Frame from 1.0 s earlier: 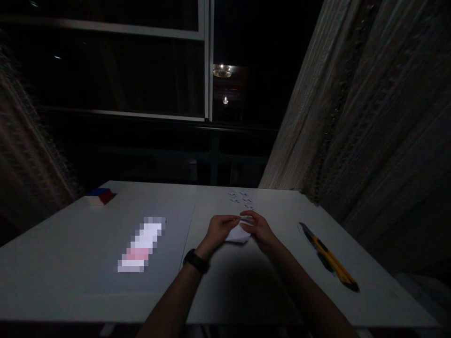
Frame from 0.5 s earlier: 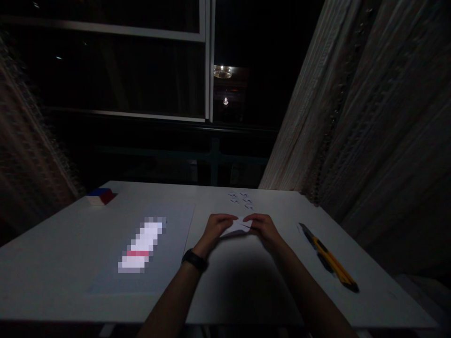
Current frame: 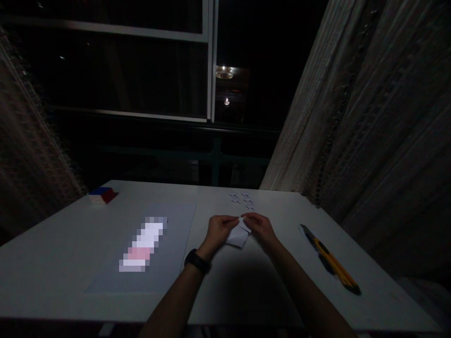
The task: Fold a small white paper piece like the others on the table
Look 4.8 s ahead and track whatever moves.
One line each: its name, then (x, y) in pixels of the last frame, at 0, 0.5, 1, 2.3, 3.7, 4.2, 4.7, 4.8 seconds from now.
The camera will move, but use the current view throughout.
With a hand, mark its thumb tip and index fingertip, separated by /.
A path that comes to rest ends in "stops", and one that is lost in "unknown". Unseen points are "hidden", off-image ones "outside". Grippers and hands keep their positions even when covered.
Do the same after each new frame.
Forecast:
left hand: (239, 221)/(239, 219) (242, 226)/(241, 225) (241, 228)/(239, 228) (239, 225)/(238, 225) (239, 221)/(239, 220) (236, 219)/(237, 217) (237, 219)/(240, 219) (238, 220)/(240, 220)
right hand: (246, 220)/(244, 218) (244, 224)/(246, 227) (243, 225)/(246, 229) (245, 224)/(248, 227) (246, 222)/(245, 217) (247, 231)/(243, 214) (248, 221)/(246, 213) (248, 221)/(245, 214)

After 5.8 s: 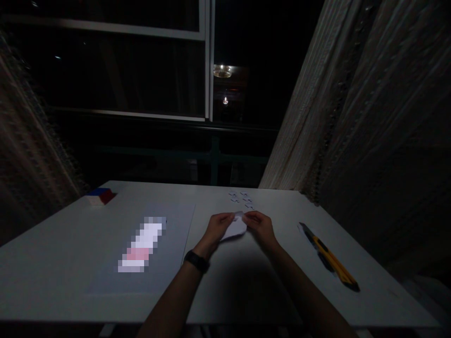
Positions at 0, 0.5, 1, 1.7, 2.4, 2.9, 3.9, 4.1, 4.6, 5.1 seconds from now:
white folded paper piece: (235, 227) (236, 228) (236, 230) (236, 236) (232, 237) (232, 239) (229, 243) (229, 243) (230, 242) (234, 232)
left hand: (237, 216)/(238, 217) (236, 216)/(238, 218) (238, 218)/(241, 217) (239, 229)/(242, 221) (238, 223)/(237, 214) (239, 221)/(238, 219) (239, 226)/(237, 225) (238, 224)/(236, 224) (239, 225)/(234, 223) (237, 220)/(237, 219)
right hand: (245, 218)/(245, 217) (244, 221)/(241, 217) (244, 223)/(242, 218) (246, 227)/(244, 221) (242, 224)/(244, 222) (238, 225)/(241, 229) (235, 235)/(241, 239) (235, 233)/(241, 233) (237, 233)/(241, 225) (242, 226)/(243, 217)

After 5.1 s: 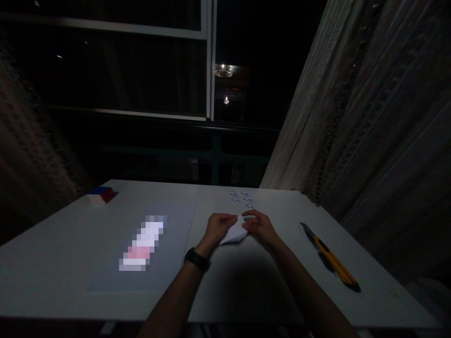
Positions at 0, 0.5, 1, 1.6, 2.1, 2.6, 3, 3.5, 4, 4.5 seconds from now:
left hand: (238, 220)/(238, 219) (238, 220)/(237, 221) (238, 219)/(237, 222) (238, 219)/(238, 221) (238, 218)/(239, 221) (239, 220)/(239, 223) (235, 220)/(236, 222) (234, 216)/(234, 218) (236, 220)/(234, 220) (234, 218)/(229, 212)
right hand: (243, 226)/(244, 217) (243, 223)/(242, 218) (243, 220)/(247, 228) (240, 226)/(247, 232) (240, 223)/(250, 231) (244, 219)/(249, 230) (239, 223)/(242, 228) (238, 225)/(244, 227) (239, 228)/(239, 219) (242, 222)/(244, 213)

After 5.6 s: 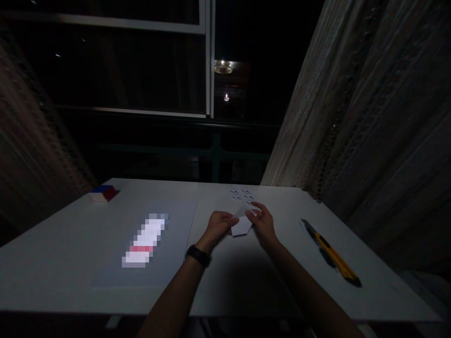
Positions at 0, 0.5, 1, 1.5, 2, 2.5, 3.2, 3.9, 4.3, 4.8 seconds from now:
left hand: (240, 219)/(237, 221) (235, 213)/(234, 210) (232, 210)/(230, 217) (234, 211)/(233, 212) (234, 217)/(236, 213) (233, 212)/(236, 207) (239, 218)/(239, 211) (241, 216)/(241, 213) (240, 216)/(240, 217) (239, 215)/(240, 218)
right hand: (247, 212)/(251, 204) (239, 222)/(238, 218) (242, 218)/(240, 212) (239, 223)/(238, 217) (246, 222)/(242, 213) (245, 217)/(242, 211) (248, 213)/(252, 200) (251, 218)/(251, 216) (253, 212)/(255, 202) (245, 214)/(246, 218)

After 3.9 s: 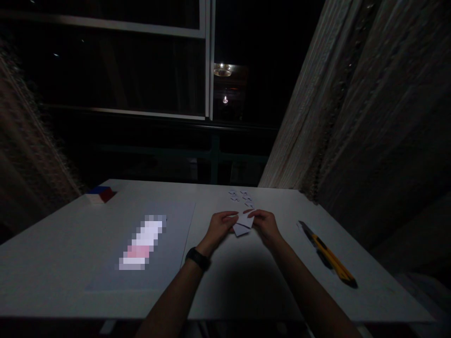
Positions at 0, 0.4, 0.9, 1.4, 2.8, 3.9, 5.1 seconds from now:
white folded paper piece: (243, 224) (242, 220) (240, 223) (240, 223) (241, 219) (244, 230) (236, 218)
left hand: (239, 218)/(239, 215) (239, 218)/(239, 219) (237, 216)/(238, 220) (238, 218)/(238, 218) (236, 216)/(238, 209) (242, 223)/(242, 221) (233, 213)/(231, 209)
right hand: (249, 220)/(249, 217) (251, 214)/(253, 204) (244, 216)/(244, 220) (244, 215)/(242, 221) (243, 216)/(240, 217) (244, 219)/(246, 222) (247, 215)/(244, 207)

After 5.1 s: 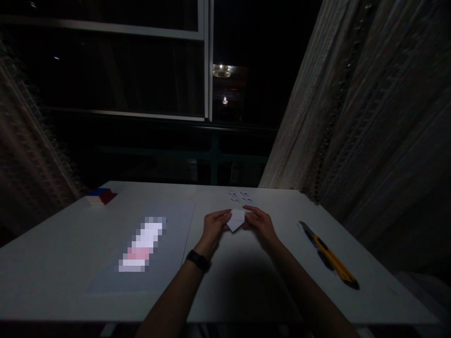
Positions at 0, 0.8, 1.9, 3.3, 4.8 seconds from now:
white folded paper piece: (236, 220) (233, 223) (233, 225) (235, 230) (235, 230)
left hand: (232, 214)/(231, 210) (232, 214)/(233, 211) (232, 213)/(235, 214) (237, 217)/(238, 218) (239, 218)/(237, 217)
right hand: (247, 216)/(244, 208) (246, 217)/(243, 211) (243, 223)/(235, 219) (240, 222)/(242, 218) (242, 219)/(244, 216)

